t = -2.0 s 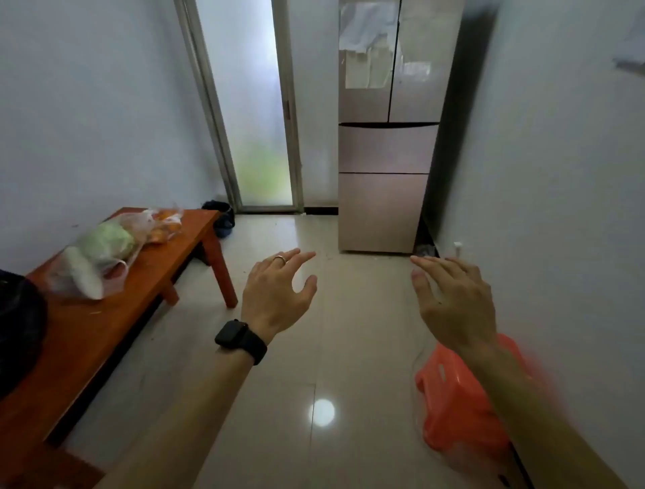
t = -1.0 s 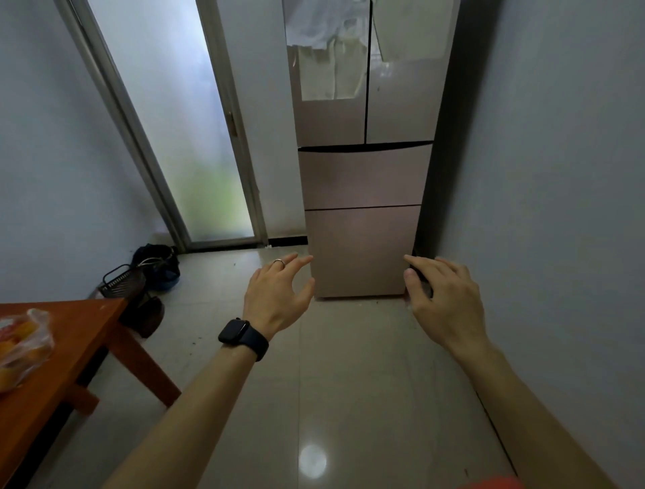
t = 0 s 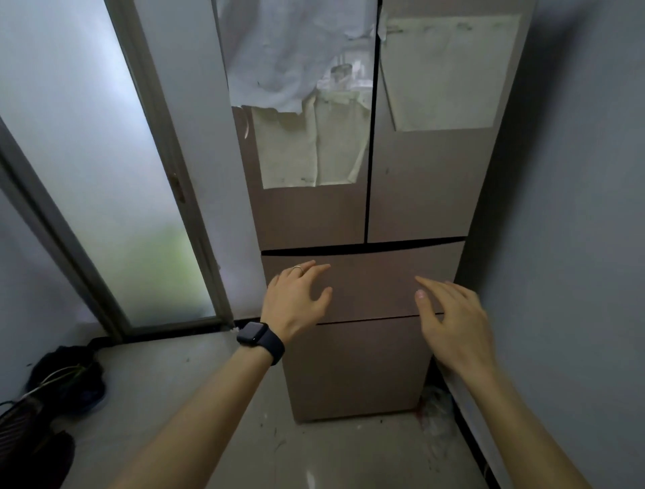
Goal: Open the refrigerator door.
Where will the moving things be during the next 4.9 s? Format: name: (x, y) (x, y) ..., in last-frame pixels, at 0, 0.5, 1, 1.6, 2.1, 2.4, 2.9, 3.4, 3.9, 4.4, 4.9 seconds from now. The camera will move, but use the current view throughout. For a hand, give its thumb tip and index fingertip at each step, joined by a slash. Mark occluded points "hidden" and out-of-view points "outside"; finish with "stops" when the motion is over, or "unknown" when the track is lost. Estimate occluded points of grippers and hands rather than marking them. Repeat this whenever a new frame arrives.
left upper refrigerator door: (304, 121) (304, 121) (304, 121) (313, 143) (306, 140) (302, 142) (297, 160) (297, 157) (309, 116) stops
right upper refrigerator door: (438, 116) (438, 116) (438, 116) (431, 140) (436, 134) (444, 134) (447, 149) (454, 157) (464, 105) (486, 107) (562, 108)
left hand: (330, 287)/(326, 263) (347, 244)/(341, 242) (334, 229)/(338, 246) (333, 219)/(344, 233) (332, 220)/(340, 241) (332, 223)/(339, 245) (328, 241)/(339, 254) (350, 274)/(357, 283) (398, 165)/(390, 159) (439, 183)/(440, 184) (526, 206)/(518, 194)
right hand: (422, 294)/(417, 277) (403, 241)/(400, 236) (409, 214)/(397, 240) (403, 211)/(386, 226) (405, 214)/(388, 233) (410, 221)/(395, 243) (428, 227)/(410, 251) (448, 241)/(441, 260) (417, 217)/(455, 175) (463, 228)/(495, 192) (537, 237)/(585, 203)

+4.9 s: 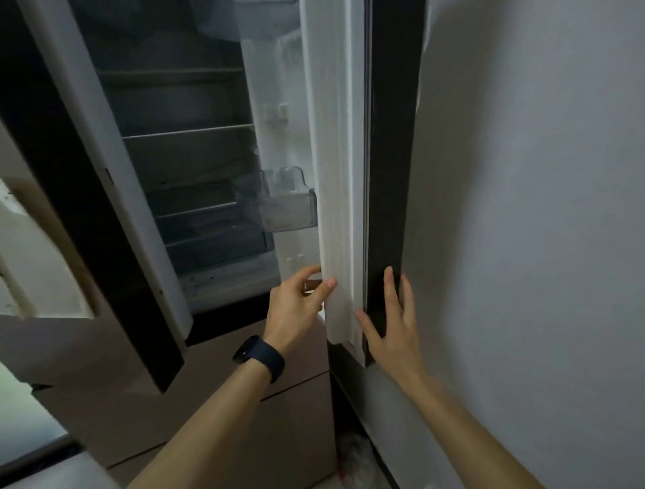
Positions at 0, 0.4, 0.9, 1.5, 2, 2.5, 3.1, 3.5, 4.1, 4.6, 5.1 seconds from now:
left upper refrigerator door: (71, 212) (71, 212) (71, 212) (71, 212) (71, 212) (10, 164) outside outside outside outside outside
right upper refrigerator door: (333, 166) (349, 141) (358, 135) (297, 224) (297, 224) (297, 224) hidden hidden hidden hidden hidden
left hand: (333, 281)/(326, 263) (392, 261)/(377, 250) (410, 250)/(393, 240) (228, 325)/(226, 303) (74, 285)/(6, 256) (88, 288)/(6, 250) outside outside outside outside unknown
right hand: (356, 312)/(389, 268) (405, 281)/(423, 246) (418, 269)/(432, 236) (312, 308)/(307, 295) (154, 268)/(163, 246) (122, 264)/(144, 228) outside/(19, 308) outside outside outside outside

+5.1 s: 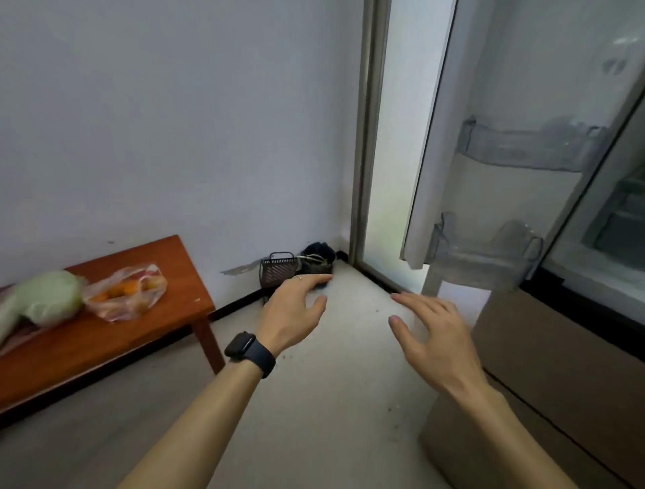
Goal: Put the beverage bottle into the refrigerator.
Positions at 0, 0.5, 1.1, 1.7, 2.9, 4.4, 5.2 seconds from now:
left hand: (324, 295)/(330, 273) (49, 455)/(58, 417) outside outside outside outside outside
right hand: (393, 317)/(393, 295) (157, 417)/(160, 391) outside outside outside outside outside

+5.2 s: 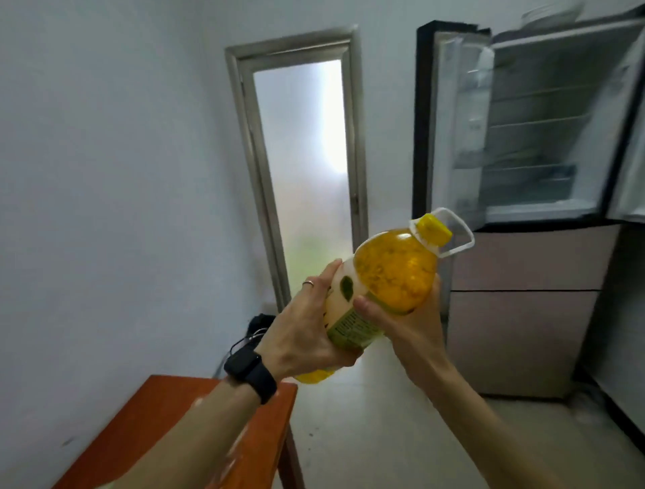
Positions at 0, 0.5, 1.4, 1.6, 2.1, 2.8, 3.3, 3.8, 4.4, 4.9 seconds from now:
large orange juice bottle with yellow cap: (371, 292) (523, 216) (585, 134) (590, 120) (572, 110) (577, 106) (574, 103) (573, 101) (568, 102) (564, 101)
left hand: (365, 349)/(339, 257) (509, 260)/(499, 191) (576, 167)/(564, 122) (581, 151)/(569, 110) (554, 136)/(563, 99) (563, 121)/(576, 90) (578, 94)/(568, 97) (592, 98)/(577, 94) (582, 104)/(575, 98) (583, 103)/(571, 102)
right hand: (357, 297)/(404, 254) (518, 212)/(555, 197) (574, 136)/(614, 112) (604, 104)/(632, 86) (602, 97)/(617, 82) (585, 104)/(601, 98) (595, 88)/(593, 97) (587, 114)/(581, 118) (586, 112)/(575, 119) (579, 111)/(573, 118)

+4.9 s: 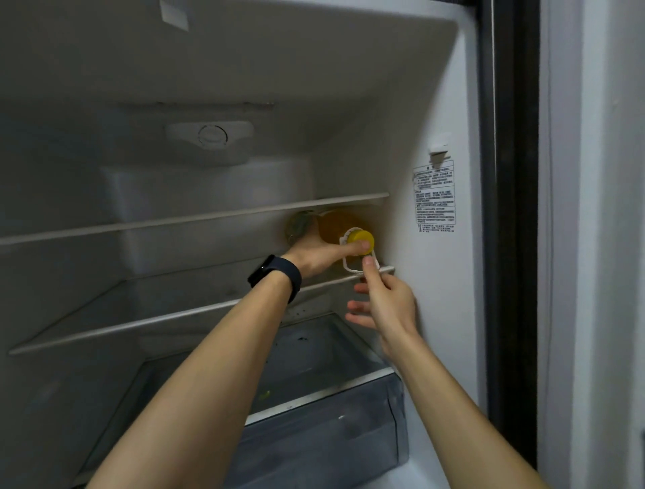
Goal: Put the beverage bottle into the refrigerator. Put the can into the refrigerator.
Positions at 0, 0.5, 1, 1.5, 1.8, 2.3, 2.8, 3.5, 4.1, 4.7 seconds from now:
large orange juice bottle with yellow cap: (329, 232) (324, 232) (315, 238) (317, 249) stops
left hand: (370, 243)/(345, 233) (361, 241)/(343, 231) (339, 251)/(318, 229) outside/(305, 460) outside unknown
right hand: (366, 260)/(359, 276) (358, 266)/(356, 276) (361, 298)/(361, 290) outside outside unknown

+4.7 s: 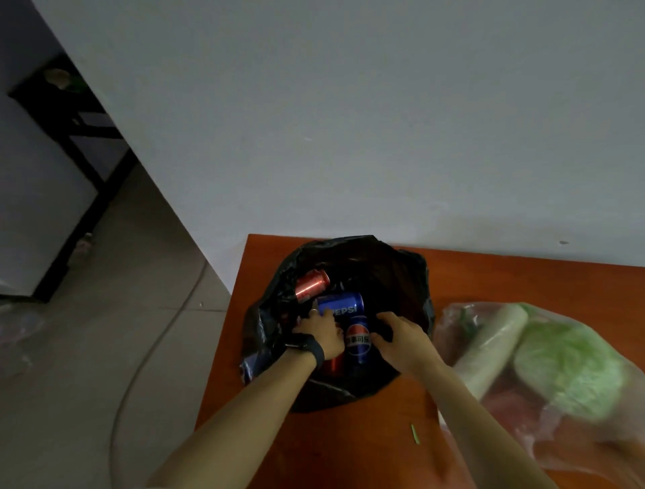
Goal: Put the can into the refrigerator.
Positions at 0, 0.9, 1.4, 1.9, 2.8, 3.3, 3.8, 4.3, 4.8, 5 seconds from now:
red Coca-Cola can: (335, 361) (342, 330) (343, 337) (463, 384) hidden hidden hidden hidden hidden hidden
blue Pepsi can: (358, 340) (375, 335) (379, 355) (527, 485) hidden hidden hidden hidden hidden hidden
left hand: (340, 337)/(326, 308) (348, 350)/(340, 313) (346, 361)/(349, 320) (472, 437)/(492, 370) unknown
right hand: (371, 333)/(378, 312) (368, 357)/(370, 325) (370, 370)/(378, 336) outside/(551, 459) unknown

